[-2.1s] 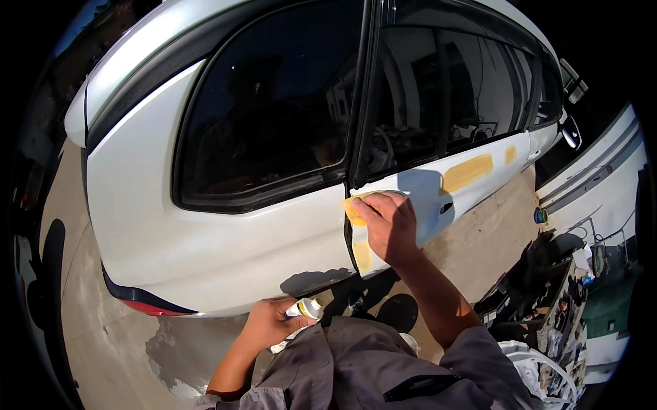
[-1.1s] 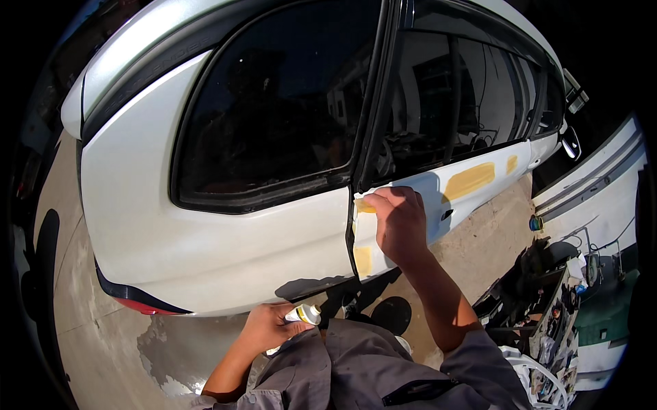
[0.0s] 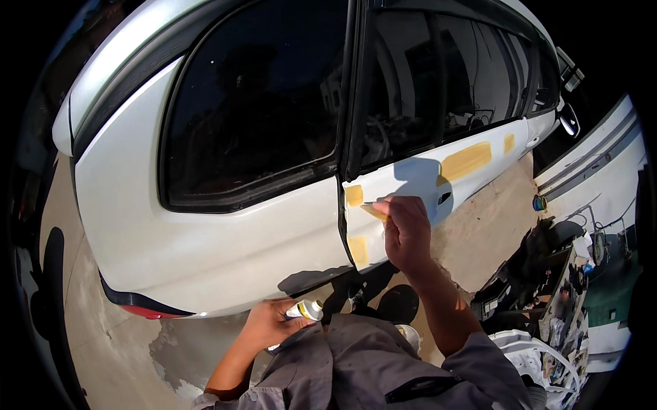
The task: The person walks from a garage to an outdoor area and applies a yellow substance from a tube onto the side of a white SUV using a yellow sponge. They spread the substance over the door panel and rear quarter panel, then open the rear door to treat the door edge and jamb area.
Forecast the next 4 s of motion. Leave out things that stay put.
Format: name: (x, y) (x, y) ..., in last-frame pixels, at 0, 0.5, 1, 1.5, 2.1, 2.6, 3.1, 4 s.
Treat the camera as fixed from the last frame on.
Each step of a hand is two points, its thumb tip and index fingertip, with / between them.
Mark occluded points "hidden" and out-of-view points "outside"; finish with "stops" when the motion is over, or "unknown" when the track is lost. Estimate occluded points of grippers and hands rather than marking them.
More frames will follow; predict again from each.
yellow putty spreader: (376, 211) (363, 206) (361, 218) (356, 195) (359, 227) (377, 275) (346, 314) (332, 267)
white and yellow putty tube: (298, 317) (298, 320) (302, 320) (304, 320) (304, 316) (297, 315) (301, 320) (309, 358)
left hand: (312, 324)/(307, 307) (312, 327)/(306, 313) (311, 326)/(301, 318) (312, 326)/(306, 316) (313, 326)/(303, 316) (312, 326)/(301, 313) (314, 333)/(304, 319) (324, 362)/(314, 351)
right hand: (390, 217)/(377, 207) (380, 210)/(369, 198) (371, 226)/(360, 215) (371, 201)/(360, 191) (373, 230)/(360, 220) (381, 272)/(376, 262) (348, 315)/(344, 303) (338, 274)/(339, 265)

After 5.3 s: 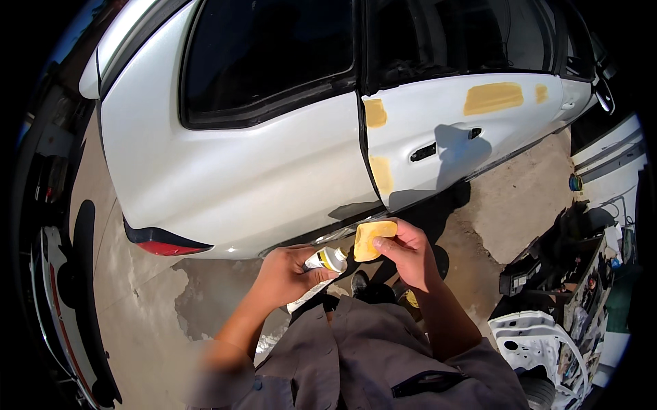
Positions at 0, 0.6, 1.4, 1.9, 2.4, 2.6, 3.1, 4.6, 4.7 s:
yellow putty spreader: (373, 239) (364, 247) (377, 171) (376, 169) (370, 167) (369, 174) (374, 177) (377, 163) (378, 162)
white and yellow putty tube: (318, 268) (324, 267) (298, 294) (301, 289) (303, 286) (303, 286) (304, 286) (305, 296) (305, 296)
left hand: (335, 277)/(328, 258) (340, 276)/(332, 258) (316, 295)/(306, 288) (317, 292)/(308, 285) (316, 290)/(309, 283) (316, 290)/(309, 283) (313, 291)/(309, 286) (315, 302)/(312, 296) (315, 302)/(312, 296)
right hand: (375, 240)/(368, 227) (371, 250)/(362, 239) (387, 179)/(378, 163) (385, 177)/(376, 162) (378, 177)/(371, 162) (379, 181)/(372, 166) (383, 187)/(376, 171) (387, 170)/(378, 156) (387, 170)/(377, 156)

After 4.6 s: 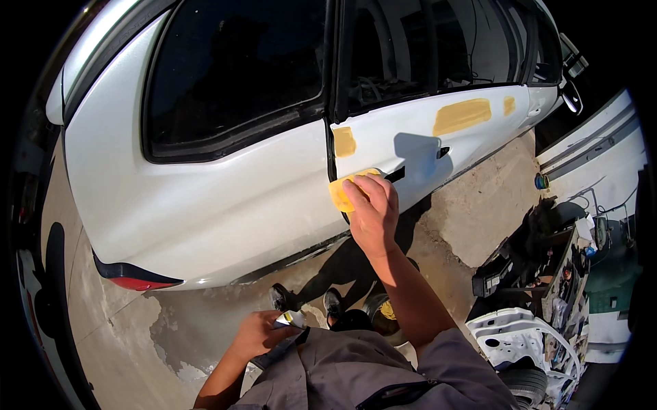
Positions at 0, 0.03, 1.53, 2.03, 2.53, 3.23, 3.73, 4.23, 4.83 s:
yellow putty spreader: (348, 191) (348, 190) (362, 249) (358, 237) (430, 318) (471, 354) (493, 340) (498, 334) (493, 325)
white and yellow putty tube: (283, 326) (283, 326) (269, 319) (258, 271) (378, 265) (515, 349) (508, 332) (507, 330) (507, 336)
white SUV rear door with yellow patches: (429, 105) (429, 105) (429, 105) (429, 105) (474, 165) (539, 229) (541, 223) stops
left hand: (295, 331)/(290, 325) (295, 331)/(290, 325) (281, 307)/(280, 300) (272, 258)/(274, 246) (375, 277)/(388, 260) (510, 368)/(510, 341) (493, 344)/(507, 336) (493, 340)/(506, 335) (498, 347)/(504, 335)
right hand: (358, 196)/(348, 183) (358, 196)/(348, 183) (373, 246)/(363, 238) (366, 242)/(356, 230) (433, 320)/(432, 310) (472, 358)/(475, 350) (484, 340)/(496, 343) (489, 333)/(502, 336) (484, 320)/(497, 327)

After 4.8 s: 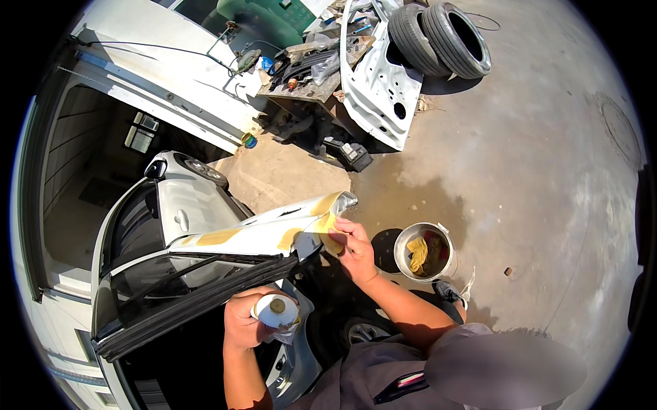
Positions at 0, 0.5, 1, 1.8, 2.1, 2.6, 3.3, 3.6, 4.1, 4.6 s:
yellow putty spreader: (331, 233) (334, 219) (332, 224) (327, 228) (324, 231) (335, 244) (329, 250) (330, 227) (329, 226) (332, 251)
white and yellow putty tube: (278, 316) (279, 313) (280, 315) (284, 315) (285, 315) (287, 316) (290, 312) stops
left hand: (291, 322)/(287, 305) (292, 320)/(287, 305) (291, 322)/(288, 305) (294, 322)/(290, 303) (291, 326)/(291, 307) (296, 326)/(295, 307) (298, 324)/(292, 306) (298, 325)/(294, 306) (300, 326)/(297, 307) (303, 328)/(298, 308)
right hand: (333, 243)/(327, 233) (349, 230)/(332, 219) (351, 233)/(332, 223) (346, 239)/(328, 224) (342, 237)/(324, 224) (344, 252)/(329, 239) (338, 256)/(326, 244) (345, 235)/(331, 222) (340, 231)/(326, 221) (344, 256)/(328, 246)

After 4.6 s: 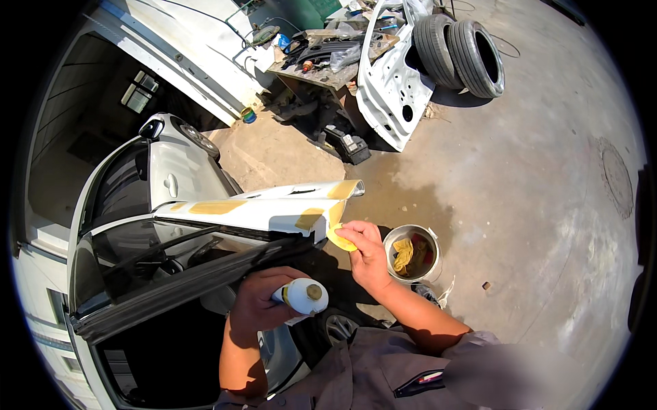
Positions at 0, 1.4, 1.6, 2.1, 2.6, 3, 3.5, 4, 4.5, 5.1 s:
yellow putty spreader: (341, 238) (344, 229) (345, 230) (356, 219) (341, 213) (355, 215) (342, 238) (360, 215) (343, 239) (412, 233)
right hand: (351, 244)/(339, 233) (350, 240)/(340, 227) (354, 241)/(343, 228) (357, 221)/(355, 212) (343, 226)/(345, 210) (355, 217)/(354, 207) (341, 239)/(339, 228) (359, 213)/(356, 204) (341, 238)/(338, 227) (410, 233)/(405, 226)

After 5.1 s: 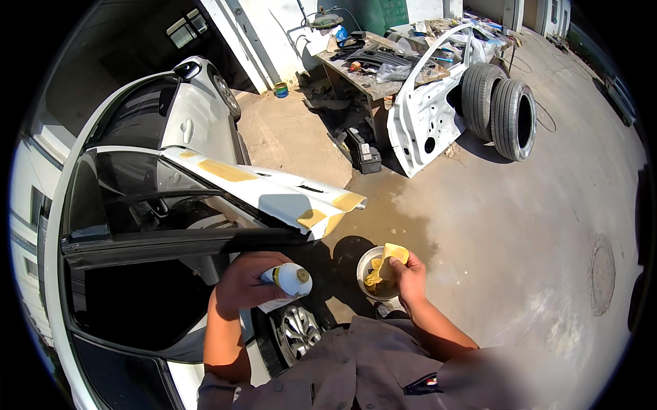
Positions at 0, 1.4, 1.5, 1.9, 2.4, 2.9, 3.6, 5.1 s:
yellow putty spreader: (393, 260) (431, 375) (433, 389) (505, 355) (590, 284) (606, 214) (617, 163) (574, 70)
white and yellow putty tube: (287, 280) (380, 408) (391, 405) (498, 354) (588, 282) (606, 213) (618, 161) (574, 70)
small white tube cap: hidden hidden hidden hidden (579, 269) (606, 191) (617, 154) (570, 71)
left hand: (294, 300)/(296, 279) (363, 397)/(367, 391) (378, 395)/(379, 389) (508, 349)/(499, 341) (576, 252)/(575, 258) (607, 193)/(604, 193) (617, 154)/(617, 153) (569, 67)/(569, 73)
right hand: (392, 259)/(389, 252) (431, 369)/(420, 367) (433, 385)/(419, 384) (510, 354)/(502, 352) (594, 276)/(588, 273) (607, 212)/(603, 210) (618, 162)/(617, 160) (576, 72)/(575, 71)

